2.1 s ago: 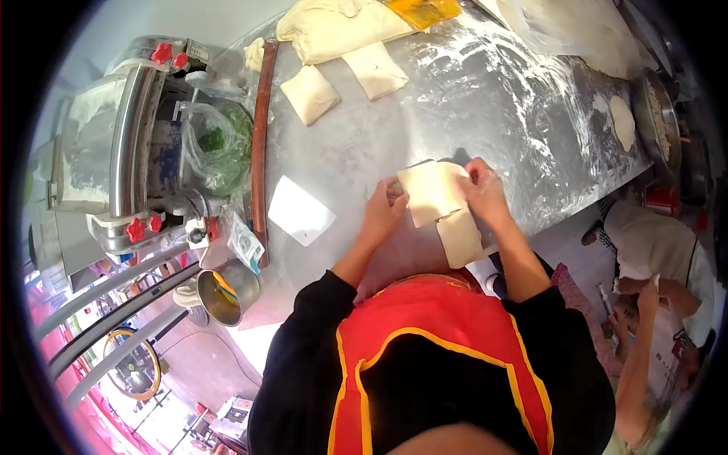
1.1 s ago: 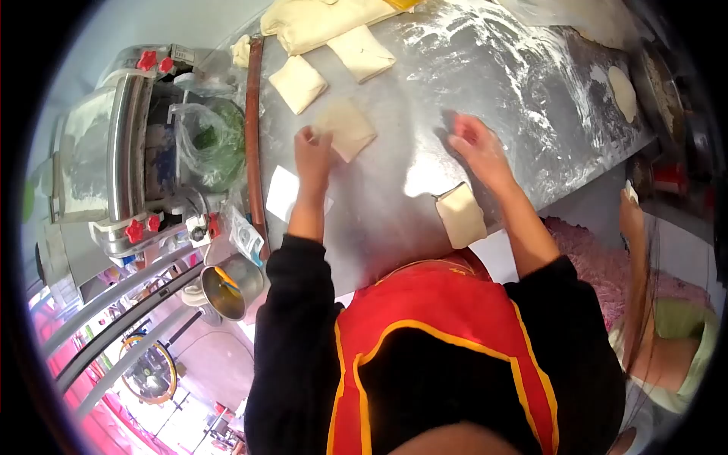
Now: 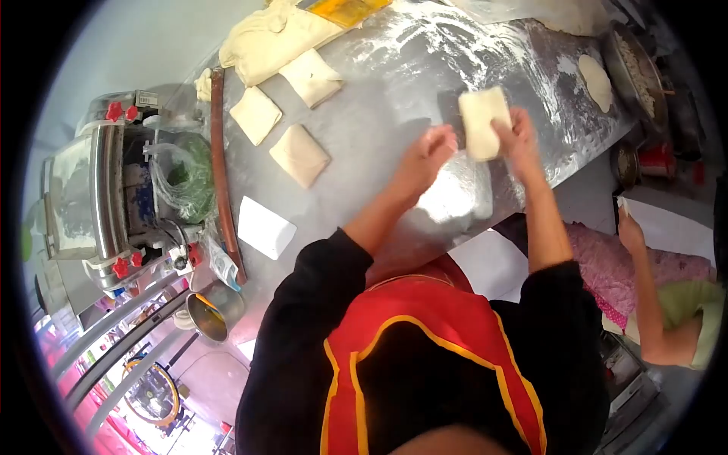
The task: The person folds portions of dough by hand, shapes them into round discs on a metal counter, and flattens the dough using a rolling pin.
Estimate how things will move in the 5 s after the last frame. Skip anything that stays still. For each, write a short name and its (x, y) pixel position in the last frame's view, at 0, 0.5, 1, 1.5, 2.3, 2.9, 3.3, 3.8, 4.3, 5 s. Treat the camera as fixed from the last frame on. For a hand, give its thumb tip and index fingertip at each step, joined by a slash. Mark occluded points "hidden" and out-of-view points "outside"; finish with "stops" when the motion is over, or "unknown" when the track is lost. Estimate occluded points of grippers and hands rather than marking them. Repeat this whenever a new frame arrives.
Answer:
folded dough portion: (485, 123) (490, 95) (432, 167) (433, 178) (435, 188) (438, 201) (444, 187) (409, 198) (452, 160) (464, 184)
left hand: (452, 144)/(451, 132) (375, 216)/(369, 199) (393, 214)/(393, 213) (424, 177)/(417, 170) (407, 165)/(400, 157) (430, 186)/(428, 166) (431, 208)/(429, 178) (414, 227)/(417, 227) (405, 195)/(405, 191) (458, 187)/(446, 164)
right hand: (494, 120)/(498, 114) (484, 101)/(487, 79) (424, 188)/(429, 157) (420, 197)/(425, 166) (450, 164)/(450, 155) (437, 206)/(432, 191) (436, 212)/(444, 184) (394, 211)/(394, 197) (455, 169)/(459, 162) (465, 176)/(462, 168)

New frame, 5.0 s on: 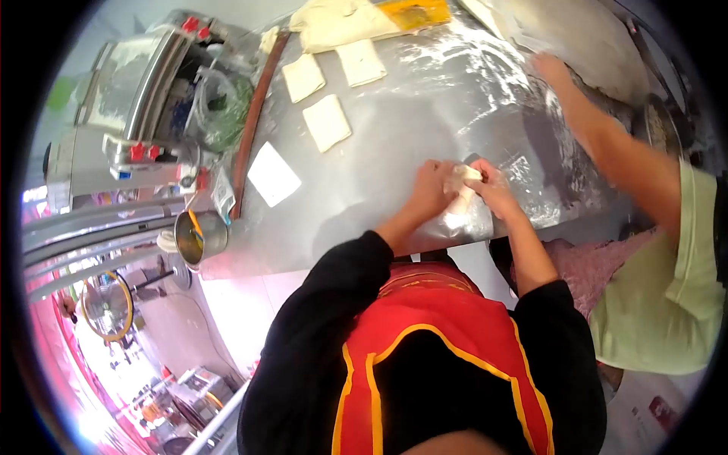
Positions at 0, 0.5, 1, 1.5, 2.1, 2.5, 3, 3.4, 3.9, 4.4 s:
folded dough portion: (462, 189) (389, 177) (384, 169) (396, 179) (376, 147) (395, 119) (440, 135) (442, 129) (428, 141) (439, 153)
left hand: (455, 191)/(451, 167) (382, 163)/(382, 150) (398, 198)/(391, 167) (393, 164)/(386, 166) (358, 152)/(360, 159) (391, 141)/(388, 125) (446, 142)/(437, 115) (448, 143)/(437, 114) (414, 152)/(399, 136) (422, 152)/(416, 140)
right hand: (465, 184)/(465, 176) (397, 162)/(390, 151) (394, 201)/(395, 169) (422, 188)/(414, 190) (539, 104)/(560, 103) (453, 174)/(450, 145) (474, 136)/(457, 144) (450, 116)/(450, 118) (435, 130)/(433, 119) (448, 159)/(457, 142)

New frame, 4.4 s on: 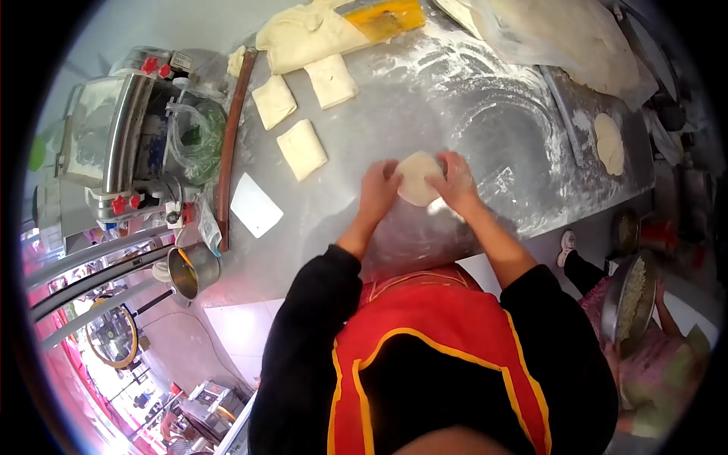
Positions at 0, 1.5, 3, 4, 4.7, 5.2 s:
folded dough portion: (301, 149) (301, 149) (402, 160) (393, 176) (400, 169) (395, 193)
folded dough portion: (417, 179) (410, 189) (393, 56) stops
left hand: (400, 175)/(394, 162) (394, 204)/(385, 188) (401, 173)/(395, 164) (396, 147)/(391, 141) (410, 196)/(413, 171) (392, 214)/(398, 212)
right hand: (429, 180)/(438, 160) (414, 201)/(422, 170) (417, 167)/(430, 144) (414, 151)/(418, 143) (413, 189)/(416, 167) (377, 186)/(378, 176)

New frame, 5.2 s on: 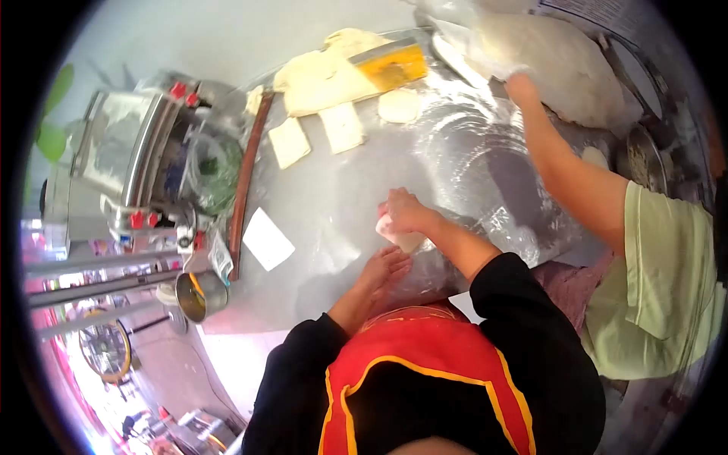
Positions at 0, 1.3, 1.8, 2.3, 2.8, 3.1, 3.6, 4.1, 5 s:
folded dough portion: (399, 232) (423, 209) (426, 216) (393, 202) (390, 200) (385, 204) (404, 223) (401, 226) (398, 210)
left hand: (397, 251)/(402, 249) (419, 231)/(421, 209) (422, 210)/(412, 208) (418, 213)/(407, 188) (417, 207)/(406, 184) (410, 204)/(404, 186) (384, 228)/(376, 214) (401, 230)/(388, 210) (343, 121)/(326, 130)
right hand: (383, 225)/(384, 216) (420, 235)/(428, 210) (452, 223)/(435, 231) (450, 182)/(433, 195) (430, 169)/(420, 189) (419, 163)/(407, 179) (418, 226)/(423, 208) (406, 215)/(408, 203) (401, 205)/(408, 189)

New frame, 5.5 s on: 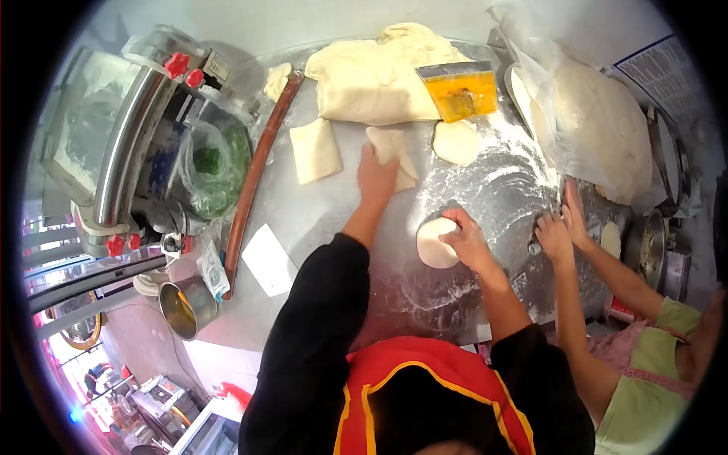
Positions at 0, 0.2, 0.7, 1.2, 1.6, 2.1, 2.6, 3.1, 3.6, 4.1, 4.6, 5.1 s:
folded dough portion: (439, 242) (423, 207) (370, 145) stops
folded dough portion: (392, 158) (350, 201) (349, 252) (422, 251) (423, 261) (423, 262) (423, 264) (422, 264) (422, 265) (422, 263) (423, 264) (425, 274)
left hand: (395, 160)/(374, 148) (354, 196)/(341, 181) (350, 250)/(339, 235) (424, 254)/(410, 242) (411, 273)/(400, 247) (417, 276)/(422, 253) (428, 287)/(441, 281) (411, 292)/(430, 282) (408, 294)/(429, 284) (407, 293)/(428, 283) (402, 280)/(410, 264) (424, 264)/(421, 246)
right hand: (442, 235)/(445, 216) (422, 198)/(422, 178) (429, 148)/(429, 137) (450, 214)/(451, 214) (446, 268)/(443, 254) (448, 289)/(450, 285) (448, 297)/(449, 297) (437, 302)/(440, 299) (444, 299)/(447, 297) (442, 289)/(444, 291) (448, 262)/(450, 256) (432, 263)/(436, 249)

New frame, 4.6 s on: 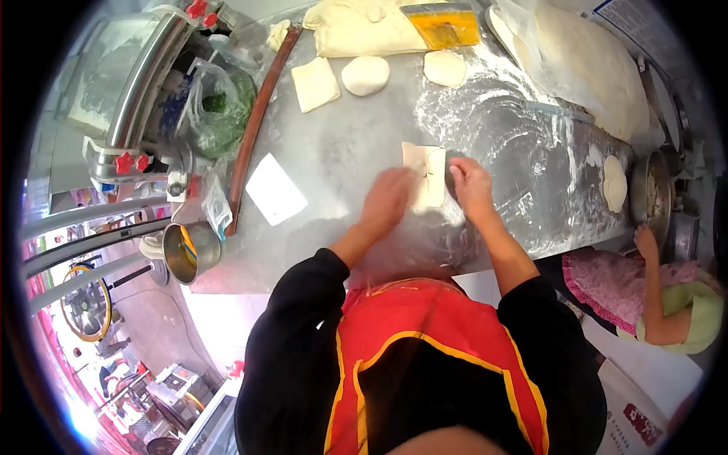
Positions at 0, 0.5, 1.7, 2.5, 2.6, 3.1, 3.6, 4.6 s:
folded dough portion: (424, 176) (428, 185) (450, 182) (451, 185) (453, 185) hidden hidden hidden
left hand: (404, 190)/(411, 174) (425, 170)/(420, 155) (408, 189)/(410, 185) (438, 167)/(435, 163) (443, 169)/(440, 164) (444, 180)/(446, 171) stops
right hand: (449, 170)/(450, 165) (432, 170)/(435, 157) (463, 184)/(471, 187) (458, 179)/(465, 161) (459, 180)/(467, 161) (508, 230)/(508, 212) (602, 331)/(604, 316) (579, 361)/(596, 336)

